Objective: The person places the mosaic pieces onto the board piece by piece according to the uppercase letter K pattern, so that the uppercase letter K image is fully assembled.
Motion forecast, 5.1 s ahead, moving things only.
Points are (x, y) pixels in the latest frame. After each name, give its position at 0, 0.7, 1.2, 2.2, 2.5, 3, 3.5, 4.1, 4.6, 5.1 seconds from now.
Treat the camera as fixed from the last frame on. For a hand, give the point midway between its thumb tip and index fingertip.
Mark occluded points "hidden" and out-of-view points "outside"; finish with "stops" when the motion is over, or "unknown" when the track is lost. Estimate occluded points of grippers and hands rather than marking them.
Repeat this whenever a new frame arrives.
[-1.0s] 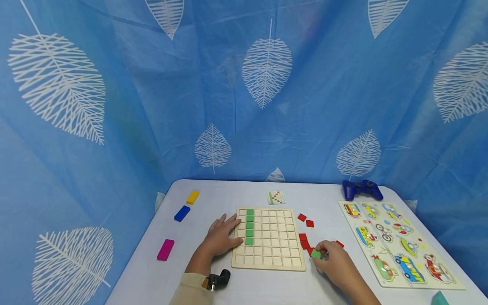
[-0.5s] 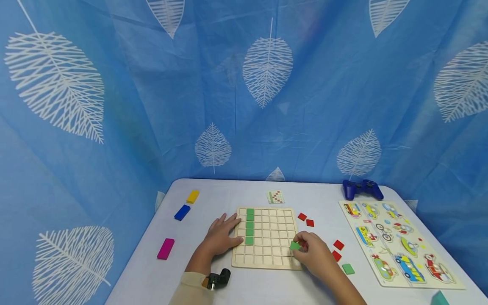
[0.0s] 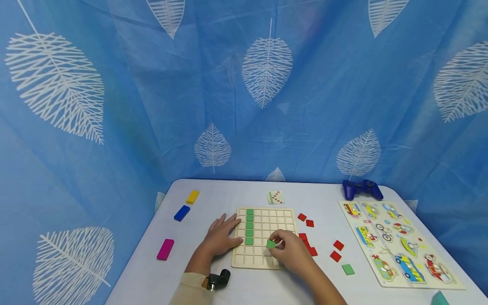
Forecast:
green square tile: (271, 244) (251, 248) stops
right hand: (271, 247) (251, 252) (250, 254) (251, 255) (251, 254) (278, 242) (320, 248) (345, 271) (347, 278) (347, 275)

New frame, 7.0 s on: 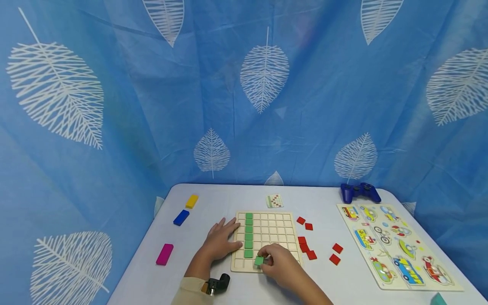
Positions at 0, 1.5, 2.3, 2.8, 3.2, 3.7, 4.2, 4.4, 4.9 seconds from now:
green square tile: (259, 261) (248, 264) stops
right hand: (260, 265) (250, 270) (259, 258) (298, 241) (303, 243) (304, 242) (307, 243) (307, 243) (309, 239)

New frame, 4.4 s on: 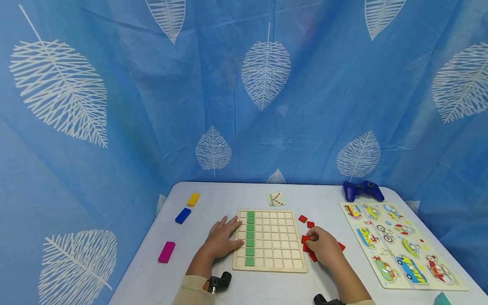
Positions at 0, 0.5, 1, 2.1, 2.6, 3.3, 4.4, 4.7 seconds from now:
red square tile: (305, 239) (306, 238) (283, 231) (258, 234) stops
right hand: (309, 242) (310, 238) (288, 231) (262, 233) (262, 234) (261, 234) (283, 230) (299, 236)

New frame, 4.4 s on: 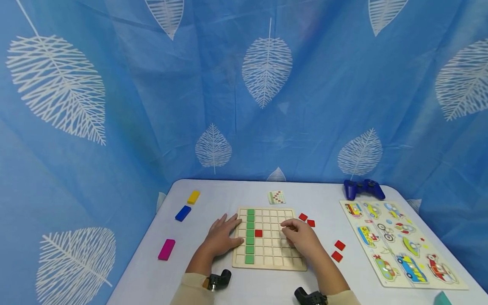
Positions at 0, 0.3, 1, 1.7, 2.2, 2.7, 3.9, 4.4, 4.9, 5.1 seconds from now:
red square tile: (307, 247) (307, 247) (307, 247) (308, 245) (300, 235) (280, 224) (266, 224) stops
right hand: (283, 228) (300, 235) (306, 249) (308, 249) (300, 238) (281, 227) (265, 227) (266, 228) (273, 223) (287, 216)

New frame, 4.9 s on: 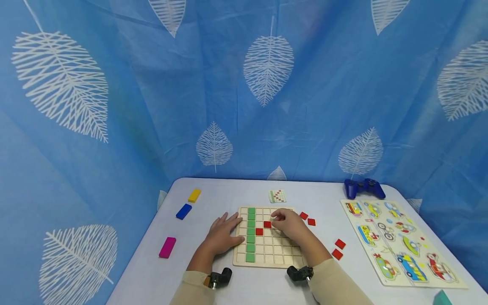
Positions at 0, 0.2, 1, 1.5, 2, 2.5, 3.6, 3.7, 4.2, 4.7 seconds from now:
red square tile: (311, 222) (311, 222) (312, 222) (312, 221) (312, 220) (291, 211) (275, 216) stops
right hand: (274, 222) (288, 215) (312, 224) (313, 226) (313, 225) (291, 214) (274, 220) (274, 219) (274, 219) (302, 213)

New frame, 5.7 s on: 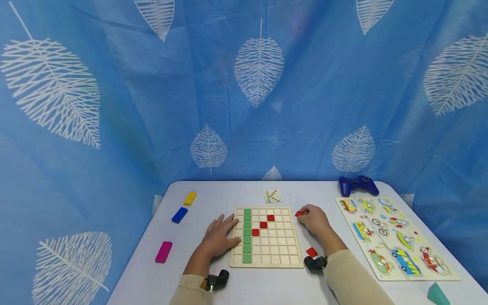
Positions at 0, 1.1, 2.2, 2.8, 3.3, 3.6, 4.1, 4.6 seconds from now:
red square tile: (299, 213) (276, 209) stops
right hand: (302, 218) (277, 211) (278, 211) (300, 222) (310, 250) (312, 259) stops

